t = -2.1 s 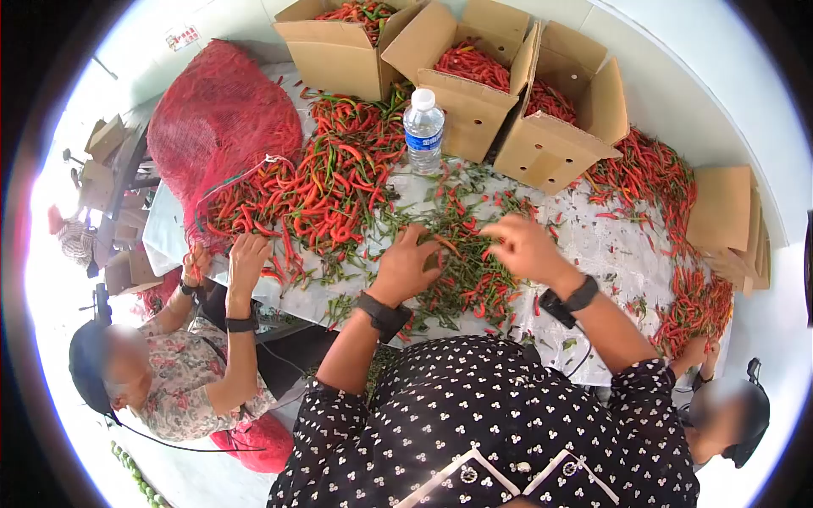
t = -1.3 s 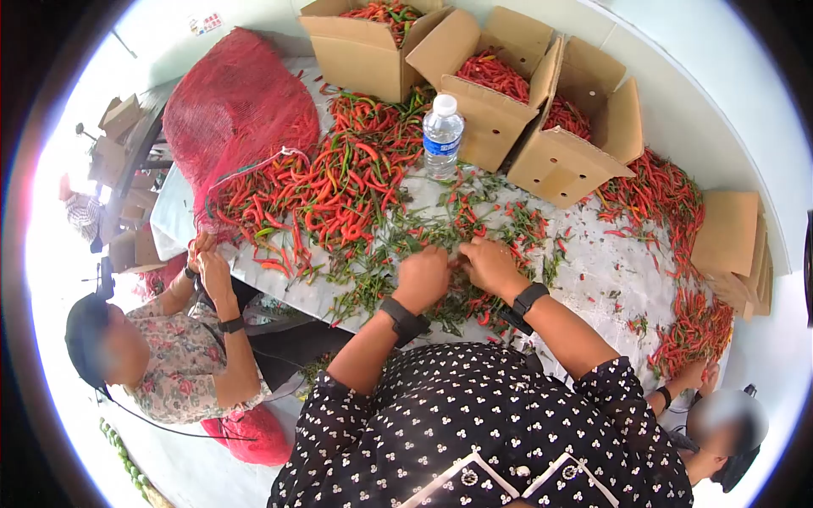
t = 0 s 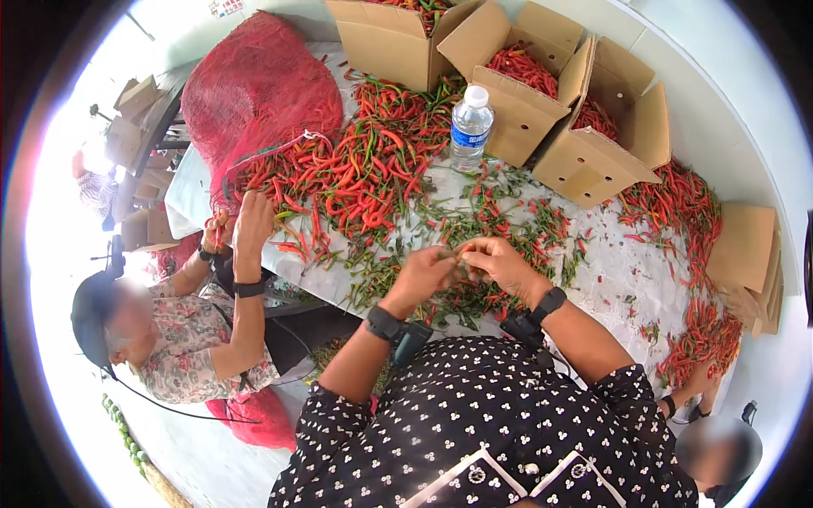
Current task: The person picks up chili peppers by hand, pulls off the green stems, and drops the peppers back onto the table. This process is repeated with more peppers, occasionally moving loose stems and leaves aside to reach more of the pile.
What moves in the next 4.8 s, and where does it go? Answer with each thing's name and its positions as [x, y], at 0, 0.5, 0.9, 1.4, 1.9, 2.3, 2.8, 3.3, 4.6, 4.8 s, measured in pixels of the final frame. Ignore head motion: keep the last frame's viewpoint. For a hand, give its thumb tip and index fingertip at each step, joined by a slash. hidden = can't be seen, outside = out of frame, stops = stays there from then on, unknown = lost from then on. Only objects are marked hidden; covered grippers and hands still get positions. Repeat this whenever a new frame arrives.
slender reddish chili pepper: [455, 254] [529, 259] hidden hidden hidden hidden hidden hidden hidden hidden
small red chili pepper: hidden hidden hidden [459, 237] [484, 224] hidden hidden hidden hidden hidden
handful of red chili peppers: hidden hidden hidden hidden hidden hidden hidden hidden [504, 315] [503, 295]
clump of loose stems, leaves and chilies: [473, 295] [473, 295] [473, 295] [473, 295] [473, 295] [514, 277] [522, 257] stops
left hand: [454, 262]/[456, 262] [494, 235]/[499, 218] [456, 257]/[457, 249] [451, 261]/[451, 255] [477, 241]/[474, 246] [480, 283]/[483, 270] [444, 260]/[447, 250] [425, 275]/[431, 266] [469, 274]/[475, 270] [451, 273]/[456, 266]
right hand: [466, 253]/[462, 260] [528, 238]/[523, 243] [498, 239]/[496, 226] [468, 244]/[469, 235] [492, 230]/[481, 226] [551, 131]/[546, 137] [508, 284]/[502, 276] [486, 260]/[489, 258] [511, 318]/[502, 311] [508, 302]/[503, 297]

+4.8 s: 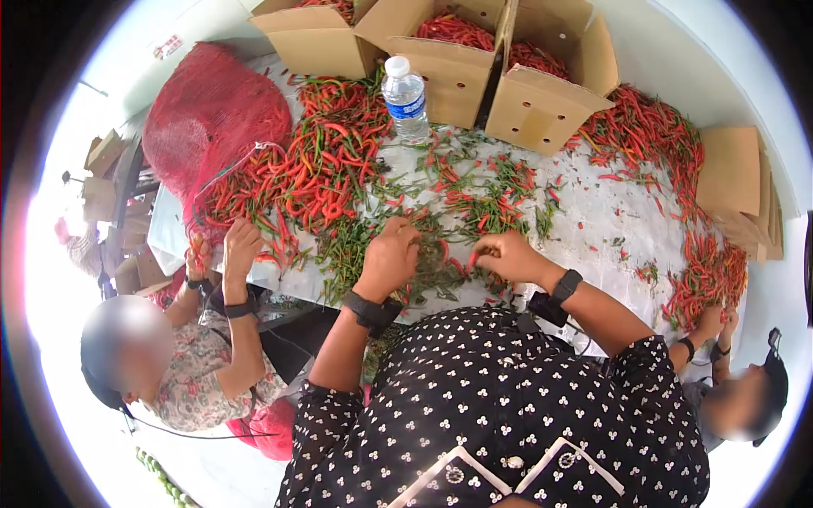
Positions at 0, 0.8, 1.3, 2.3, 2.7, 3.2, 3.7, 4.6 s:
handful of red chili peppers: [474, 259] [476, 247] [489, 258] [519, 240] [540, 254] [550, 248] [545, 266] [525, 173]
clump of loose stems, leaves and chilies: [485, 216] [485, 216] [485, 216] [485, 216] [485, 216] [498, 225] [502, 207] [502, 207]
left hand: [413, 246]/[417, 239] [473, 259]/[465, 254] [481, 240]/[477, 259] [472, 256]/[466, 250] [474, 231]/[468, 225] [514, 264]/[512, 248] [463, 259]/[465, 247] [448, 167]/[443, 152]
right hand: [480, 265]/[474, 260] [479, 247]/[472, 247] [488, 265]/[489, 271] [523, 232]/[519, 232] [534, 237]/[528, 240] [547, 234]/[543, 238] [545, 274]/[546, 270] [522, 168]/[520, 162]

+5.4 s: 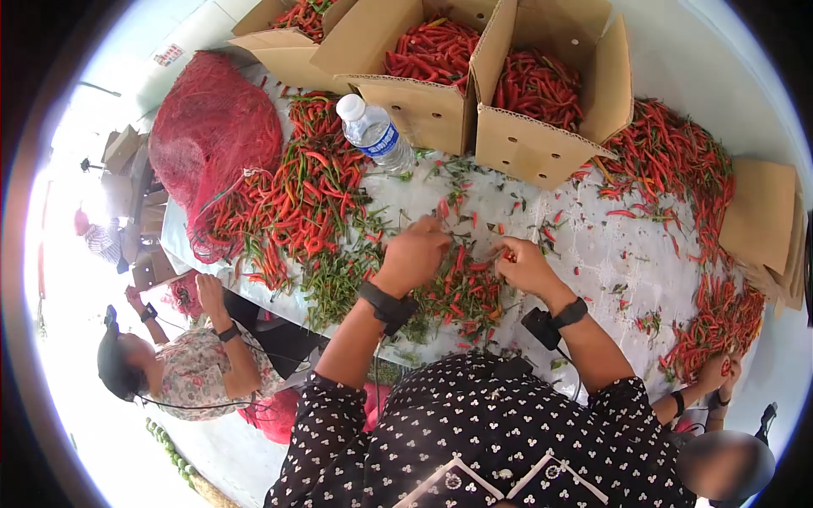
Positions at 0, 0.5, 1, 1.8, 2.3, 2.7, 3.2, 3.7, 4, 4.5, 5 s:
handful of red chili peppers: [506, 255] [472, 247] [496, 283] [471, 264] [479, 267] [472, 280] [485, 295] [472, 296] [475, 292] [460, 307] [475, 318]
clump of loose stems, leaves and chilies: [462, 284] [462, 313] stops
left hand: [439, 249]/[444, 245] [408, 271]/[406, 268] [485, 284]/[481, 274] [423, 290]/[424, 284] [455, 285]/[452, 275] [453, 287]/[451, 288] [442, 304]/[431, 298] [446, 298]/[445, 289] [459, 300]/[456, 296] [419, 305]/[408, 307] [366, 332]/[359, 326]
right hand: [498, 264]/[489, 255] [466, 250]/[463, 244] [497, 262]/[495, 268] [471, 275]/[479, 268] [471, 278]/[483, 274] [464, 291]/[477, 287] [476, 279]/[474, 287] [465, 285]/[457, 286] [466, 284]/[458, 279] [448, 297]/[447, 297] [466, 302]/[457, 304]

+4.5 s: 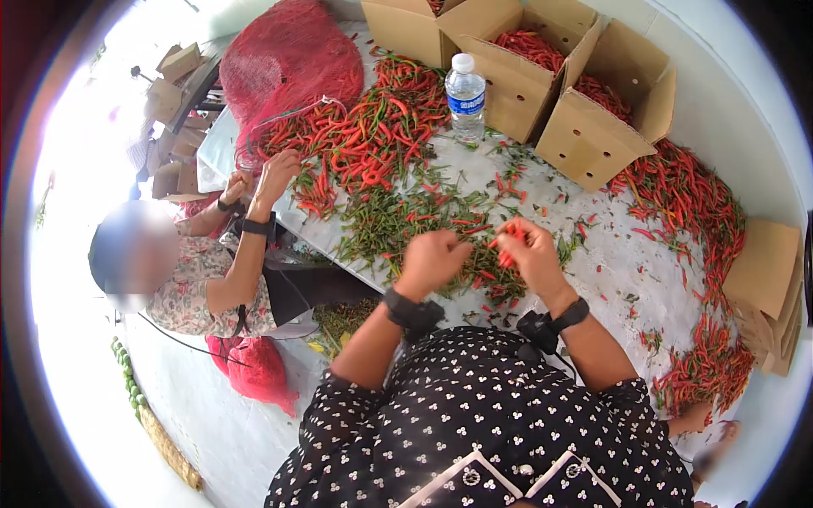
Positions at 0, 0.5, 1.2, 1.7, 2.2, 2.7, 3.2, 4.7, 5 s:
handful of red chili peppers: [509, 250] [515, 271] [680, 66] hidden hidden hidden hidden hidden hidden
yellow-orange chili pepper: hidden hidden [398, 263] [448, 243] [485, 251] [528, 266] [495, 278] hidden hidden
left hand: [466, 248]/[453, 249] [398, 271]/[392, 263] [402, 268]/[404, 251] [438, 251]/[441, 252] [470, 260]/[472, 258] [444, 271]/[449, 259] [454, 283]/[453, 275] [463, 255]/[463, 260] [371, 250]/[356, 256]
right hand: [502, 238]/[500, 239] [511, 253]/[502, 254] [680, 48]/[670, 41] [552, 240]/[555, 234] [506, 256]/[502, 250] [533, 262]/[527, 267] [494, 287]/[499, 281] [469, 251]/[465, 247] [489, 248]/[489, 249]

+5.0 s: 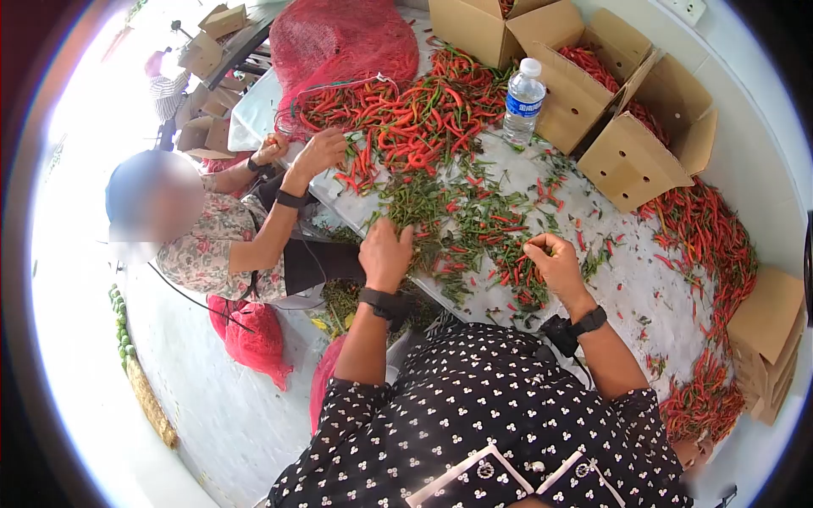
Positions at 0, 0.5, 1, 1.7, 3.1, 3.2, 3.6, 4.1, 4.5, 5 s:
small red chili pepper: hidden [429, 234] [491, 244] hidden hidden hidden hidden hidden hidden hidden
small orange chili pepper: hidden hidden hidden hidden hidden hidden hidden [554, 245] [548, 256] [572, 248]
left hand: [409, 231]/[393, 234] [423, 246]/[421, 235] [486, 257]/[486, 252] [482, 226]/[477, 227] [485, 266]/[475, 258] [486, 264]/[479, 258] [511, 270]/[510, 261] [505, 222]/[492, 225] [513, 240]/[511, 232] [514, 259]/[511, 252]
right hand: [527, 247]/[526, 249] [502, 252]/[495, 250] [499, 246]/[493, 239] [547, 229]/[545, 223] [506, 262]/[505, 256] [510, 265]/[509, 259] [522, 257]/[516, 253] [560, 238]/[554, 241] [551, 254]/[544, 253] [586, 241]/[580, 245]

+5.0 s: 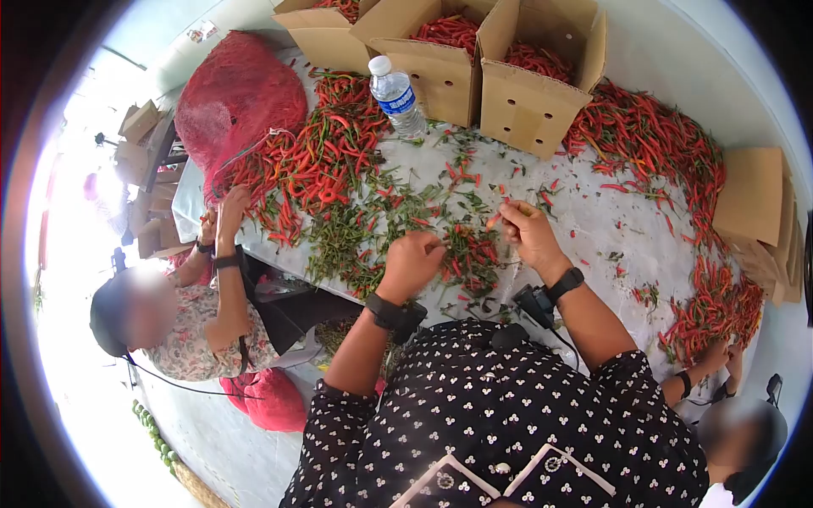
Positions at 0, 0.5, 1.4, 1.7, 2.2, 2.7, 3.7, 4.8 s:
handful of red chili peppers: hidden hidden [486, 264] [471, 266] [471, 266] [465, 237] hidden [527, 231]
left hand: [440, 254]/[436, 248] [442, 266]/[443, 245] [436, 277]/[430, 274] [449, 269]/[445, 266] [402, 259]/[398, 252] [424, 252]/[422, 245] [438, 227]/[433, 223] [452, 196]/[449, 190]
right hand: [505, 206]/[502, 212] [471, 254]/[475, 250] [475, 244]/[477, 256] [459, 244]/[456, 256] [459, 252]/[461, 256] [466, 232]/[466, 232] [461, 230]/[464, 228] [521, 207]/[521, 220]

